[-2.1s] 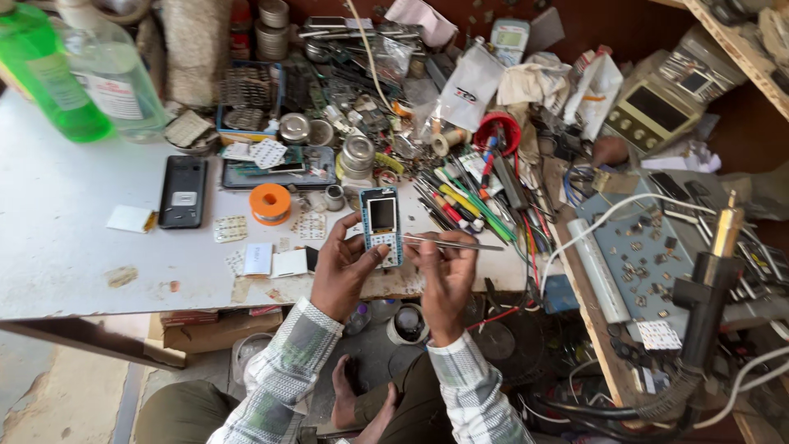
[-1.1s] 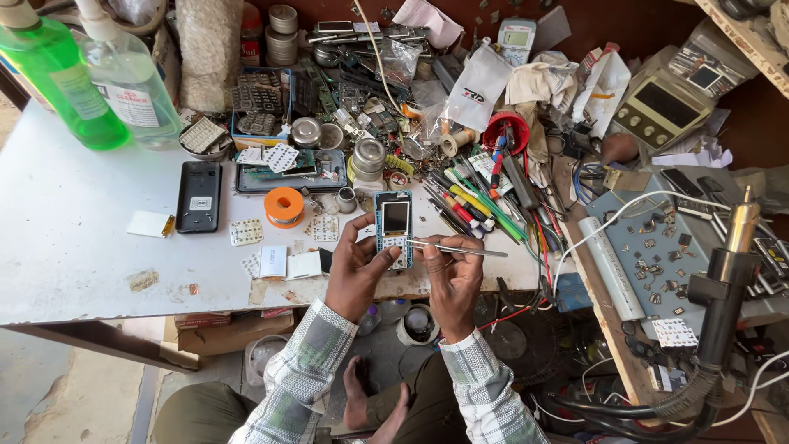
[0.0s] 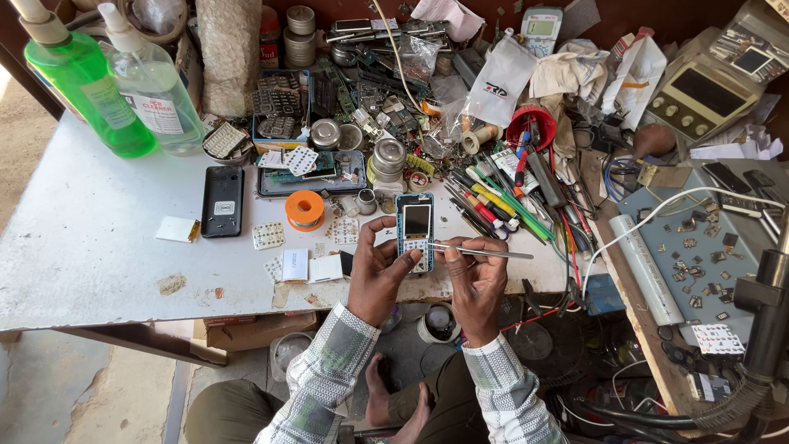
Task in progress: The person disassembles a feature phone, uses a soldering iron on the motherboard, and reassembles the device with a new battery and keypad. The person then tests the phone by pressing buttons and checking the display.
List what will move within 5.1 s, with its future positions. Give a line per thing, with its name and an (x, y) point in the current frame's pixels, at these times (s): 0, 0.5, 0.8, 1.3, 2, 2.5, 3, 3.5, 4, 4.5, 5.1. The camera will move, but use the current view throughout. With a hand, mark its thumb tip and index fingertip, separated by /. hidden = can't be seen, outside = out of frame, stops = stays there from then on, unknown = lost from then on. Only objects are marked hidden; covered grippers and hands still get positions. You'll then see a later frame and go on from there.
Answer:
metal tweezers: (481, 252) (481, 251) (482, 252) (497, 234) (467, 254) (471, 265) stops
left hand: (416, 253)/(398, 222) (417, 252)/(397, 222) (416, 252)/(396, 222) (420, 255)/(389, 197) (423, 256)/(406, 201) (423, 258)/(403, 201) (424, 257)/(388, 198) (424, 260)/(399, 206) stops
right hand: (452, 253)/(468, 242) (453, 253)/(467, 242) (453, 252)/(467, 241) (500, 251)/(494, 229) (469, 243)/(464, 215) (458, 243)/(456, 206) (457, 275)/(462, 263) (459, 233)/(449, 209) (453, 234)/(444, 211) (439, 240)/(445, 208) (431, 246)/(440, 205)

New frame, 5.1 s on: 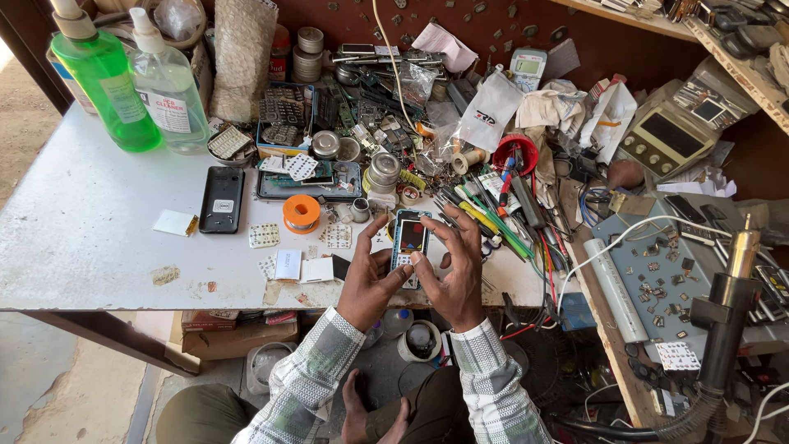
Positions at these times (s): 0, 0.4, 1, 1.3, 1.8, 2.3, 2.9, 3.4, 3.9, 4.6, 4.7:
blue feature phone body with exposed keypad: (409, 248) (409, 247) (410, 247) (415, 262) (420, 300) (411, 301) (393, 306) (387, 302) (388, 298) stops
left hand: (407, 269)/(386, 217) (408, 269)/(384, 217) (409, 268)/(383, 217) (414, 286)/(390, 231) (415, 332)/(386, 264) (312, 387)/(309, 359) (383, 340)/(377, 308) (385, 325)/(384, 308) (386, 322)/(384, 301) stops
right hand: (419, 256)/(430, 218) (428, 273)/(420, 226) (413, 299)/(461, 255) (421, 305)/(440, 272) (422, 344)/(425, 319) (413, 338)/(418, 317) (399, 350)/(403, 326) (451, 367)/(428, 358) (450, 339)/(418, 321) (402, 342)/(402, 318) (401, 341)/(401, 318)

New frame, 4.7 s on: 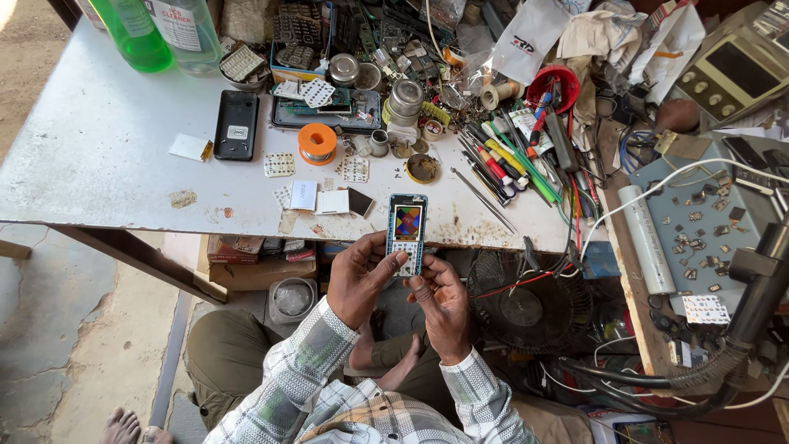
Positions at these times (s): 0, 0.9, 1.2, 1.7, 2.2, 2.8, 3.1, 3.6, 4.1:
blue feature phone body with exposed keypad: (406, 234) (406, 235) (405, 238) (409, 244) (412, 249) (415, 252) (415, 251) (413, 248) (411, 245)
left hand: (403, 257)/(400, 239) (401, 259)/(397, 238) (401, 262)/(396, 242) (399, 273)/(399, 247) (403, 279)/(403, 252) (407, 279)/(406, 251) (406, 277)/(407, 252) (402, 276)/(403, 251) (401, 272)/(405, 244)
right hand: (416, 279)/(417, 259) (414, 279)/(411, 261) (418, 265)/(411, 259) (413, 264)/(411, 258) (414, 267)/(411, 263) (415, 268)/(410, 261) (416, 271)/(412, 258) (423, 273)/(418, 262) (432, 270)/(419, 249)

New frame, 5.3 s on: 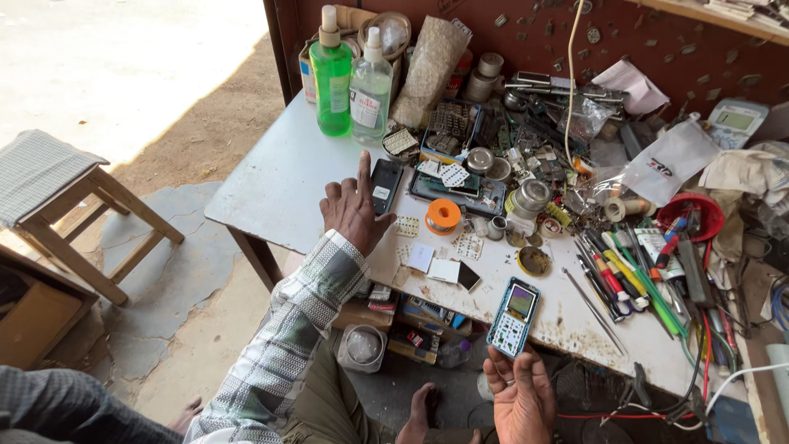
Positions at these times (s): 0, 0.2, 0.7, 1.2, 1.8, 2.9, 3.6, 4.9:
black phone back cover with white label: (383, 186) (386, 185) (344, 170) (317, 167) stops
black phone front housing with keypad: hidden hidden (382, 190) (382, 190) (387, 180) (474, 266) (484, 272) (492, 257)
left hand: (391, 222)/(361, 151) (390, 221)/(359, 152) (342, 196)/(292, 137) (326, 196)/(276, 137) (387, 208)/(362, 139) (454, 289)/(456, 256) (469, 306)/(471, 270) (476, 300)/(475, 265)
right hand: (528, 359)/(516, 343) (551, 363)/(524, 351) (547, 368)/(527, 360) (548, 371)/(530, 361) (536, 395)/(526, 383) (481, 286)/(481, 285) (486, 310)/(500, 289) (507, 298)/(511, 283)

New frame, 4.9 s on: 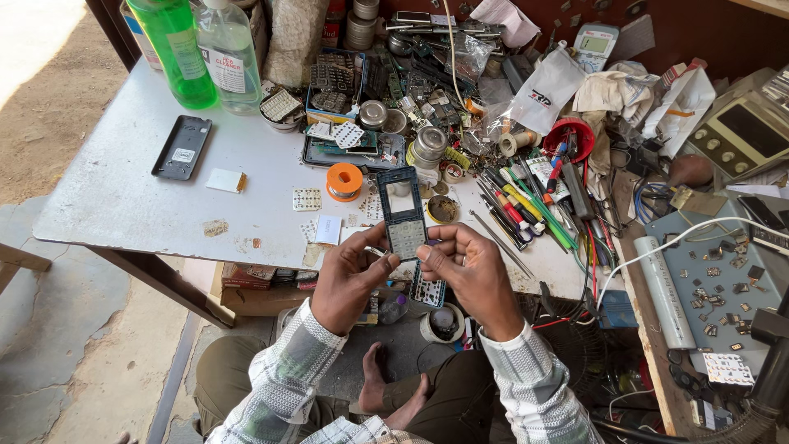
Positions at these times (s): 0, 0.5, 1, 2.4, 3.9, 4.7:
black phone front housing with keypad: (403, 213) (398, 213) (374, 230) (380, 264) (392, 274) (379, 265)
green cleaning brush: (542, 210) (542, 210) (542, 210) (433, 257) (419, 256) (429, 262)
left hand: (395, 260)/(389, 224) (392, 255)/(389, 222) (382, 241)/(382, 211) (349, 239)/(375, 205) (353, 251)/(384, 217) (317, 249)/(359, 207)
right hand: (423, 251)/(426, 235) (415, 253)/(419, 233) (462, 235)/(475, 201) (434, 270)/(430, 265) (420, 265)/(417, 252) (431, 267)/(432, 261)

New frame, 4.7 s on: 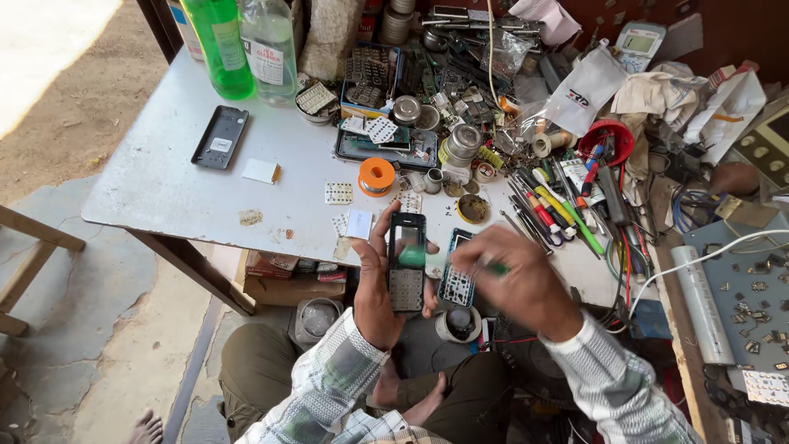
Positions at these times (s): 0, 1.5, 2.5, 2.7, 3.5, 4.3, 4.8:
black phone front housing with keypad: (407, 261) (367, 233) (390, 247) (392, 247) (381, 235) (403, 253) (426, 274)
green cleaning brush: (459, 261) (431, 281) (436, 261) (433, 265) (435, 296) (449, 270) (458, 250)
left hand: (349, 243)/(390, 203) (331, 235)/(344, 195) (347, 252)/(352, 203) (345, 247)/(361, 201) (346, 244)/(366, 206) (371, 253)/(384, 212) (390, 263)/(414, 230)
right hand: (460, 267)/(462, 260) (429, 293)/(425, 286) (443, 275)/(446, 263) (439, 281)/(440, 272) (437, 300)/(436, 287) (449, 277)/(449, 269) (459, 261)/(459, 248)

